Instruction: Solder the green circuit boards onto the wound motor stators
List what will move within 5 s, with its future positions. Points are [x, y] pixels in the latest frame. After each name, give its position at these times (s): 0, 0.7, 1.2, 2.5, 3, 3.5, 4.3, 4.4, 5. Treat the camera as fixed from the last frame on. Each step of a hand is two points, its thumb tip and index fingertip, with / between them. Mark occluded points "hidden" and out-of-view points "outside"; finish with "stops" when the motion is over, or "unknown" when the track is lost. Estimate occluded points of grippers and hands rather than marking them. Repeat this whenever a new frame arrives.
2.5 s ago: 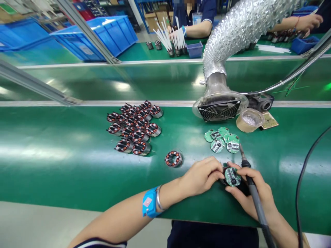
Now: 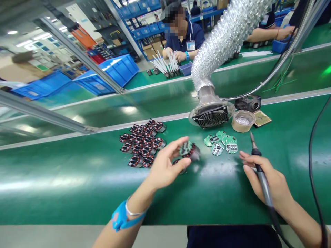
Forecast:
soldering iron: [261, 174] [245, 174] [240, 187] [252, 189] [252, 188] [250, 185] [271, 171] [270, 174] [254, 182]
wound stator with green board on top: [189, 151] [176, 147] stops
copper-wound motor stator: [179, 165] [201, 174] [222, 181] [235, 182] [235, 180] [234, 177] stops
round green circuit board: [232, 148] [236, 150] [237, 152] [237, 152] [237, 152] [237, 152] [240, 164] [239, 166] [236, 175]
left hand: [191, 158]/[190, 141] [201, 185]/[194, 179] [220, 176]/[217, 174] [214, 173]/[216, 178] [219, 183]/[219, 183] [231, 186]/[221, 173] [232, 166]/[230, 166] [236, 166]/[232, 172] [221, 173]/[222, 173]
right hand: [243, 168]/[243, 159] [235, 173]/[232, 163] [224, 186]/[226, 173] [236, 191]/[236, 178] [236, 190]/[237, 176] [235, 187]/[235, 175] [245, 166]/[251, 159] [243, 173]/[247, 162] [242, 183]/[235, 172]

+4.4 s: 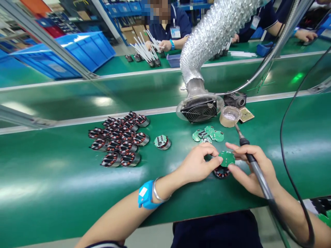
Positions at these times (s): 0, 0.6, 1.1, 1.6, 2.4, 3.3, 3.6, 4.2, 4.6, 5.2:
soldering iron: [254, 164] [240, 173] [238, 171] [243, 171] [264, 196] [254, 212] [256, 193] [243, 182] [245, 182] [242, 191]
round green circuit board: [227, 159] [223, 168] [223, 168] [224, 168] [225, 168] [225, 167] [224, 167] stops
left hand: [224, 159]/[220, 165] [210, 167]/[210, 167] [217, 163]/[217, 166] [223, 175]/[218, 176] [218, 171]/[218, 174] [216, 170]/[218, 174] [218, 170]/[218, 173] [211, 175]/[214, 174] [221, 176]/[221, 177] [219, 175]/[220, 176]
right hand: [230, 165]/[235, 154] [229, 175]/[223, 165] [230, 174]/[222, 164] [229, 174]/[224, 161] [253, 191]/[246, 171] [250, 208]/[238, 192] [242, 182]/[234, 172] [230, 175]/[225, 169] [231, 175]/[228, 169] [234, 183]/[225, 174]

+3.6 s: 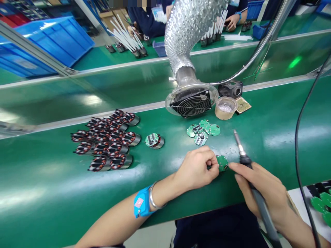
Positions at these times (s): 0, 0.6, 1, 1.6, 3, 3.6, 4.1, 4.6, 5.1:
soldering iron: [254, 189] [240, 178] [243, 177] [240, 188] [274, 199] [240, 177] [242, 170] [233, 169] [267, 187]
left hand: [214, 167]/[215, 169] [208, 172]/[210, 171] [218, 173]/[218, 173] [216, 171]/[217, 173] [216, 169]/[216, 171] [206, 170]/[211, 172] [222, 165]/[218, 168] [214, 164]/[212, 168] [213, 164]/[214, 168]
right hand: [240, 178]/[231, 169] [228, 170]/[222, 166] [228, 171]/[224, 165] [232, 179]/[222, 171] [256, 188]/[249, 178] [228, 169]/[220, 163] [228, 167]/[220, 157] [227, 164]/[214, 158] [249, 176]/[238, 159]

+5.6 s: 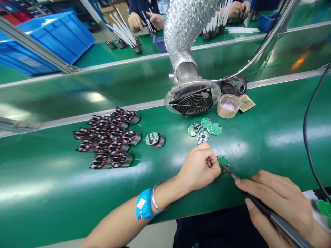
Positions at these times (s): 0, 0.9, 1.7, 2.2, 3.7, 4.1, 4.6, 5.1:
soldering iron: [261, 206] [262, 208] [255, 212] [278, 199] [244, 178] [244, 178] [252, 179] [249, 176]
copper-wound motor stator: [222, 166] [222, 165] [223, 165] [222, 166] [223, 169] [224, 172] [227, 171] [227, 172]
round green circuit board: [223, 164] [223, 163] [223, 163] [223, 164] [224, 166] [224, 169] [228, 169] [228, 169]
left hand: [213, 166]/[214, 170] [214, 165]/[214, 169] [214, 164]/[214, 169] [214, 165]/[214, 169] [216, 172]/[218, 165] [216, 174]/[218, 169] [221, 177]/[221, 172] [224, 176]/[222, 171]
right hand: [254, 195]/[240, 187] [255, 197]/[240, 189] [249, 200]/[235, 191] [265, 191]/[254, 177] [229, 174]/[222, 164] [227, 177]/[221, 167] [233, 178]/[226, 166] [235, 176]/[225, 168]

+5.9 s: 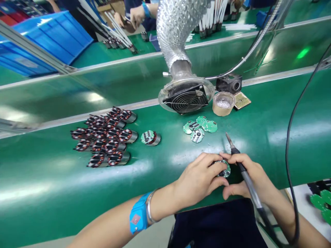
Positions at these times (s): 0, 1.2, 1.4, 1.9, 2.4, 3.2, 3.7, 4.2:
soldering iron: [245, 175] [233, 182] [232, 183] [241, 188] [236, 189] [244, 186] [247, 181] [246, 179]
copper-wound motor stator: [223, 170] [223, 177] [224, 177] [221, 174] [222, 172] [221, 174] [221, 177] [222, 177]
round green circuit board: [224, 168] [223, 174] [224, 175] [221, 172] [222, 170] [223, 172] stops
left hand: [229, 184]/[227, 169] [228, 185]/[231, 160] [228, 186]/[234, 159] [229, 189]/[226, 156] [225, 189]/[226, 161] [211, 171]/[213, 174] [218, 176]/[219, 169] [218, 180]/[217, 168]
right hand: [222, 189]/[228, 163] [223, 182]/[224, 164] [223, 181]/[224, 163] [222, 181]/[229, 166] [224, 180]/[227, 170] [225, 182]/[229, 173] [227, 183]/[232, 173] [227, 183]/[232, 174]

